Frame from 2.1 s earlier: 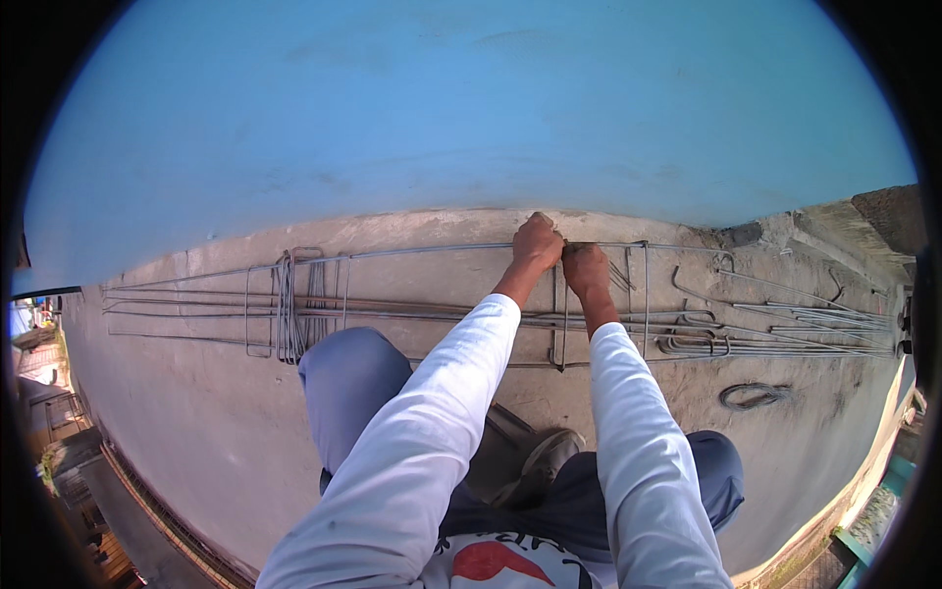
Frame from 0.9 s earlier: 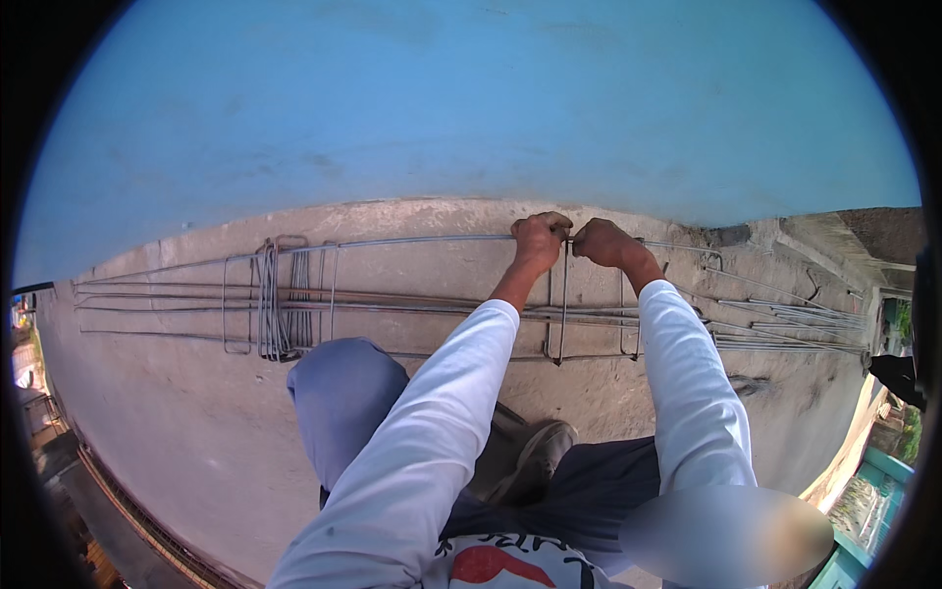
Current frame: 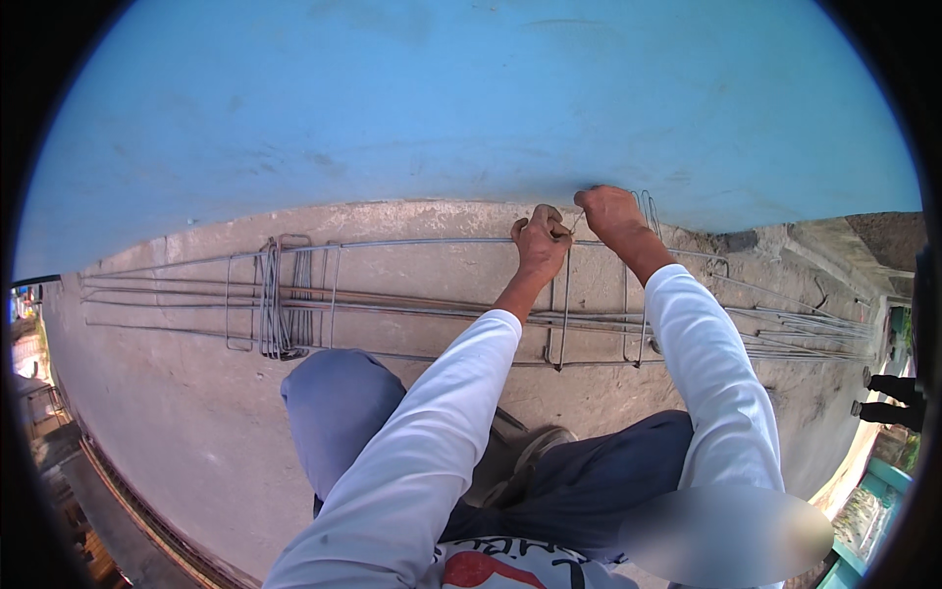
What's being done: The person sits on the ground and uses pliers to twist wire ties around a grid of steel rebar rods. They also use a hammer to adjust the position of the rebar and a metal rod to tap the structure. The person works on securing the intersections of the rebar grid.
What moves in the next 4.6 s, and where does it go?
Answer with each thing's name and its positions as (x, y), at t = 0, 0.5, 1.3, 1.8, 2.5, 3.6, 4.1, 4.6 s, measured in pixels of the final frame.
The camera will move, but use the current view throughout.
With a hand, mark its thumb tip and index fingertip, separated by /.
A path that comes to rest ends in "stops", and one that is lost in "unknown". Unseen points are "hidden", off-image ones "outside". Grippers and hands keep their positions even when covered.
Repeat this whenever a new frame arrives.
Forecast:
metal pincer pliers: (506, 423) (506, 423) (506, 423) (506, 423) (492, 414) (624, 259) (595, 220) (588, 216)
thin bent tie wire: (626, 205) (611, 266) (596, 230) (598, 231) (611, 239) (620, 243) (624, 216) (621, 199)
left hand: (571, 239)/(558, 221) (582, 248)/(575, 234) (570, 250)/(557, 239) (568, 246)/(556, 243) (558, 255)/(567, 237) (553, 250)/(564, 234) (562, 251)/(570, 241) (562, 252)/(572, 241)
right hand: (593, 209)/(586, 207) (580, 238)/(581, 242) (555, 362)/(538, 350) (553, 360)/(542, 351) (486, 422)/(489, 404) (636, 285)/(625, 256) (634, 247)/(611, 219) (635, 244)/(608, 220)

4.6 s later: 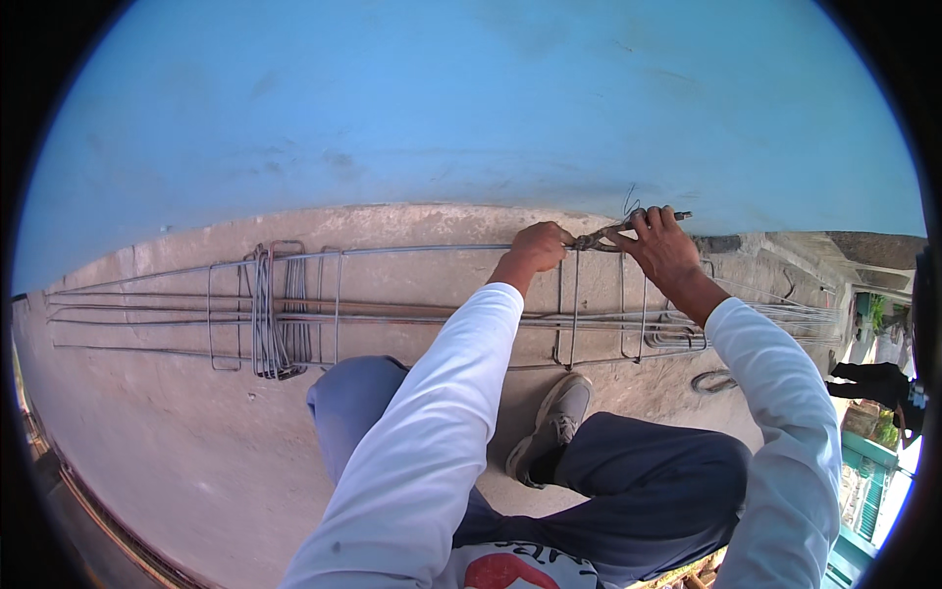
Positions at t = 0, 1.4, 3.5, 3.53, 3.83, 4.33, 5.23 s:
metal pincer pliers: (618, 233) (617, 237) (624, 253) (625, 254) (624, 250) stops
thin bent tie wire: (624, 208) (608, 208) hidden hidden (613, 241) (604, 227) (587, 204)
left hand: (564, 255)/(572, 244) (577, 317)/(571, 318) (648, 257)/(643, 238) (652, 258)/(646, 238) (649, 255)/(644, 229) (645, 255)/(638, 227) (630, 248)/(626, 226)
right hand: (640, 251)/(614, 228) (635, 244)/(631, 237) (662, 254)/(667, 250) (664, 258)/(669, 254) (657, 251)/(666, 244) (662, 238)/(664, 229) (661, 230)/(640, 205)

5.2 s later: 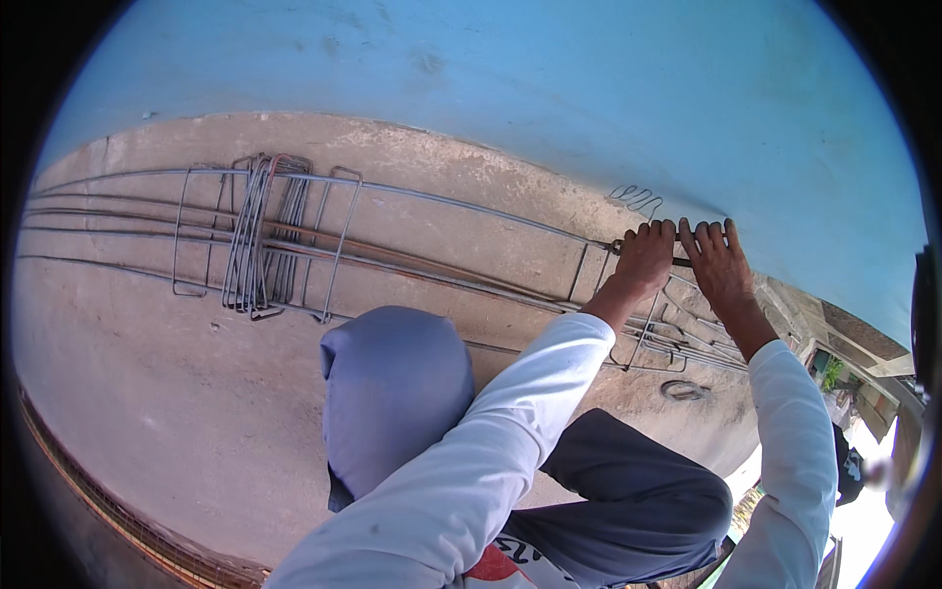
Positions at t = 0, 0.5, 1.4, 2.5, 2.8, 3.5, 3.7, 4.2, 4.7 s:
metal pincer pliers: (665, 256) (666, 261) (663, 252) (660, 263) (657, 267) (664, 281) (658, 282) (644, 306) (551, 381)
thin bent tie wire: (636, 200) (681, 219) hidden (641, 208) (646, 209) (620, 291) (608, 280) (629, 260) (679, 254)
left hand: (661, 255)/(664, 234) (686, 226)/(676, 251) (683, 262)/(671, 227) (682, 261)/(687, 222) (677, 258)/(680, 227) (672, 285)/(677, 267) (664, 286)/(672, 272) (628, 264)/(625, 258) (652, 225)/(654, 236)
right hand: (700, 252)/(690, 223) (697, 271)/(694, 249) (692, 268)/(687, 221) (692, 281)/(697, 276) (692, 271)/(697, 244) (678, 296)/(693, 291) (674, 309)/(681, 296) (665, 340)/(649, 305) (541, 409)/(527, 376)

